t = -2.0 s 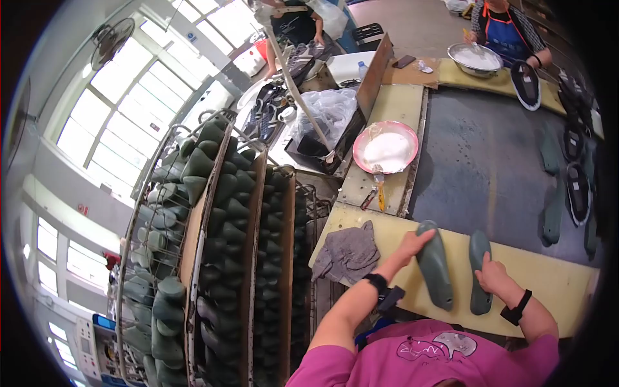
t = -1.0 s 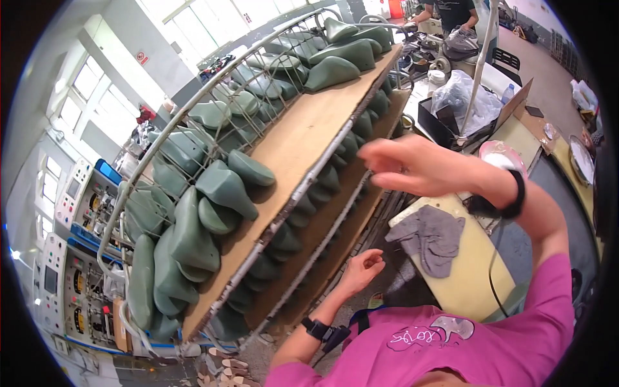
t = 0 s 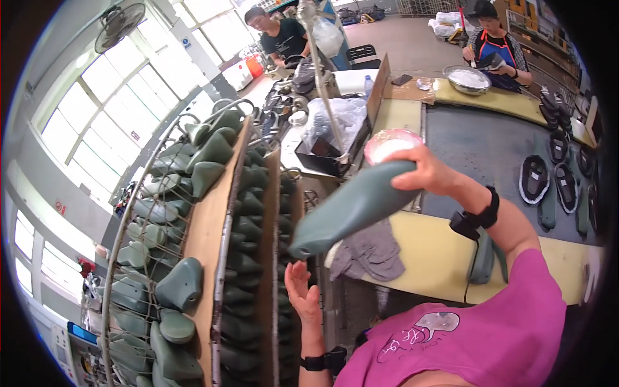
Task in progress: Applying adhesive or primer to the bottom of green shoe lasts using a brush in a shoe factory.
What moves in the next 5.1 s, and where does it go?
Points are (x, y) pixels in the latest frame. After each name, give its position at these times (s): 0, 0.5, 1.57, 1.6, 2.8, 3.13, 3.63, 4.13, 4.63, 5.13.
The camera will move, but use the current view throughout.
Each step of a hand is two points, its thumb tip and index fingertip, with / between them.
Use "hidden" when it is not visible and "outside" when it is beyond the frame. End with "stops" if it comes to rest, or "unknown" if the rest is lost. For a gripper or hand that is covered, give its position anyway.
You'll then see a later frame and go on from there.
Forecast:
green shoe last: (482, 257) (482, 257) (482, 257) (482, 257) (475, 251) (476, 251) (479, 246) (493, 250) (505, 256) (536, 244)
green shoe last: (501, 261) (501, 261) (501, 261) (501, 261) (501, 261) (501, 261) (510, 237) (533, 234) (542, 244) (542, 244)
green shoe last: (353, 208) (444, 241) (423, 244) stops
green shoe last: (206, 178) (206, 178) (202, 174) (200, 174) (452, 245) (456, 240) (453, 250) stops
left hand: (318, 284)/(291, 263) (428, 271)/(423, 259) (378, 275)/(371, 255) (376, 274)/(368, 255) (448, 270)/(440, 253) (452, 266)/(449, 246) (478, 263)/(472, 231) (471, 267)/(467, 254) (420, 296)/(417, 285) (350, 327)/(345, 318)
right hand: (395, 184)/(383, 170) (451, 227)/(447, 223) (211, 178)/(212, 166) (211, 178)/(212, 166) (488, 216)/(485, 210) (518, 251)/(517, 239) (502, 270)/(507, 248) (508, 268)/(511, 246) (511, 252)/(511, 235) (273, 273)/(238, 251)

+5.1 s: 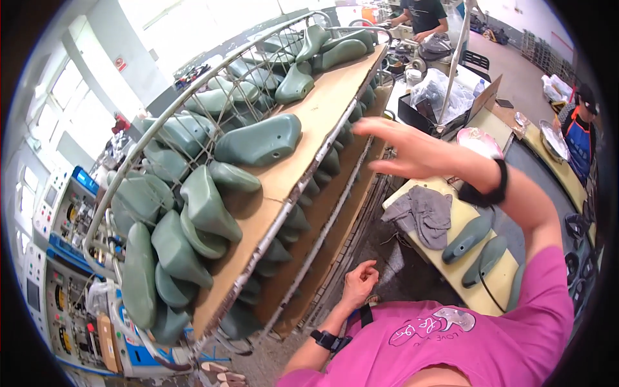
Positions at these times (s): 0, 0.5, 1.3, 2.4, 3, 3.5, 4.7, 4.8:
green shoe last: (468, 237) (468, 237) (468, 237) (468, 237) (468, 237) (468, 237) (458, 233) (452, 241)
green shoe last: (485, 261) (486, 259) (488, 254) (516, 289) stops
green shoe last: (257, 141) (258, 139) (505, 278) (527, 298) stops
green shoe last: (340, 54) (340, 54) (340, 54) (340, 54) (358, 39) (335, 50) (517, 254) (517, 254)
left hand: (377, 274)/(376, 263) (361, 278)/(360, 268) (485, 273)/(481, 252) (500, 149)/(499, 129) (340, 53)/(351, 46) (318, 34)/(323, 23) (481, 244)/(482, 235) (468, 252)/(471, 241)
right hand: (381, 168)/(361, 131) (287, 156)/(266, 121) (499, 291)/(501, 289) (525, 283)/(529, 274) (494, 265)/(496, 261) (496, 268)/(495, 264) (518, 265)/(522, 253) (511, 246)/(513, 235)

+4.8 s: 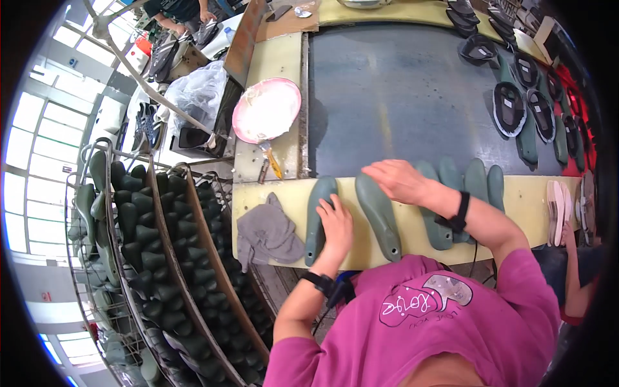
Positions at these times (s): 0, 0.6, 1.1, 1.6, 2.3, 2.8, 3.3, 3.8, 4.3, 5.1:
green shoe last: (318, 219) (290, 227) (383, 191) (466, 146) (467, 81) (491, 83) stops
green shoe last: (378, 215) (378, 215) (378, 215) (378, 215) (378, 215) (390, 210) (424, 208) (513, 160) (497, 140) (508, 138)
yellow-handled brush: (272, 160) (276, 147) (469, 149) (521, 178) (505, 201) (516, 191) (496, 178) (515, 197) (508, 207) (510, 173)
left hand: (343, 213)/(338, 201) (293, 220)/(273, 203) (383, 185)/(386, 167) (468, 134)/(461, 129) (460, 82)/(448, 69) (379, 231)/(374, 197) (400, 213)/(401, 192) (482, 158)/(480, 150) (496, 130)/(478, 116) (422, 223)/(417, 191)
right hand: (377, 181)/(367, 172) (283, 156)/(282, 152) (462, 154)/(458, 147) (510, 189)/(511, 184) (494, 216)/(499, 207) (508, 198)/(510, 193) (490, 188)/(485, 182) (502, 208)/(504, 202) (495, 222)/(502, 211) (499, 185)/(504, 176)

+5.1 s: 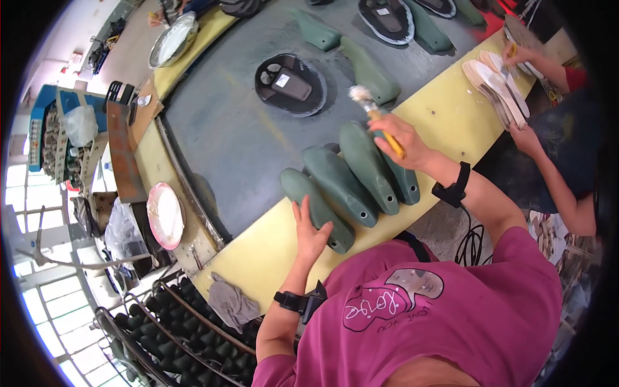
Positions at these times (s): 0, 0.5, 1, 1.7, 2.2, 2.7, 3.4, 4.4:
green shoe last: (368, 166) (368, 166) (368, 166) (368, 166) (368, 166) (368, 166) (368, 166) (330, 224)
green shoe last: (315, 208) (299, 225) (268, 182) (242, 79) stops
green shoe last: (340, 185) (340, 185) (340, 185) (340, 185) (335, 186) (322, 201) (296, 161) (295, 126)
yellow-handled brush: (378, 122) (319, 169) (356, 146) (386, 161) (358, 158) (368, 149) (390, 137) (345, 180)
left hand: (329, 224)/(306, 198) (310, 216)/(299, 198) (278, 178)/(277, 165) (249, 92)/(237, 89) (352, 203)/(326, 176) (325, 197)/(312, 181) (295, 154)/(291, 146) (351, 217)/(322, 191)
right hand: (380, 138)/(378, 126) (322, 175)/(319, 174) (358, 161)/(357, 155) (388, 184)/(382, 171) (368, 185)/(356, 168) (368, 160)/(368, 157) (387, 165)/(388, 149) (342, 202)/(339, 189)

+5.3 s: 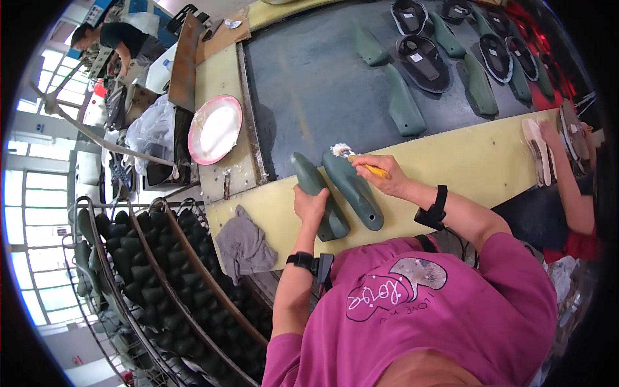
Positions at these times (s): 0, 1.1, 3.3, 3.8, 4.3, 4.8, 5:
green shoe last: (319, 196) (298, 118) (301, 64) stops
green shoe last: (352, 188) (352, 188) (331, 179) (327, 128) (341, 115) stops
yellow-handled brush: (361, 162) (388, 150) (385, 149) (381, 160) (376, 151) (240, 171) (227, 163)
left hand: (324, 191)/(305, 182) (299, 113)/(290, 109) (330, 184)/(328, 167) (329, 122)/(314, 118) (273, 217)/(258, 207) (263, 229)/(240, 224) (261, 230)/(239, 225)
right hand: (358, 171)/(356, 165) (388, 174)/(384, 163) (381, 158)/(379, 156) (388, 180)/(380, 171) (380, 164)/(374, 155) (260, 174)/(245, 171) (248, 162)/(231, 160)

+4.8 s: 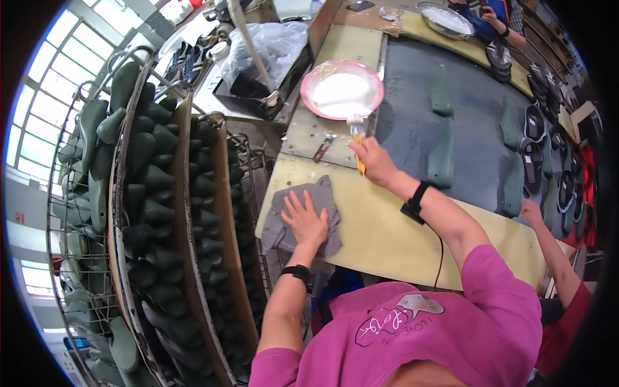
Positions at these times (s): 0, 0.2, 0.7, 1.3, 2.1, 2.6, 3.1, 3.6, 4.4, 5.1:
green shoe last: (100, 189) (100, 189) (100, 189) (100, 189) (105, 187) (105, 211) (112, 187) (443, 233) (479, 240) hidden
green shoe last: (111, 126) (111, 126) (111, 126) (111, 126) (106, 132) (106, 148) (366, 203) (468, 237) (503, 236) hidden
green shoe last: (91, 131) (91, 131) (91, 131) (91, 131) (91, 131) (91, 131) (91, 131) (91, 131) (91, 131) (112, 148)
yellow-handled brush: (359, 143) (339, 126) (343, 131) stops
left hand: (323, 210)/(303, 192) (323, 210)/(303, 192) (308, 216)/(291, 199) (135, 154)/(127, 125) (119, 193)/(98, 176) (103, 205)/(95, 192) (94, 195)/(113, 169) (435, 225)/(424, 214) (312, 114)/(301, 92) (114, 156)/(102, 158)
right hand: (363, 158)/(354, 146) (351, 139)/(338, 126) (333, 228)/(324, 206) (292, 189)/(274, 166) (129, 128)/(114, 125) (158, 131)/(127, 126) (403, 200)/(385, 194) (477, 261)/(460, 262) (443, 226)/(433, 224) (346, 183)/(345, 179)

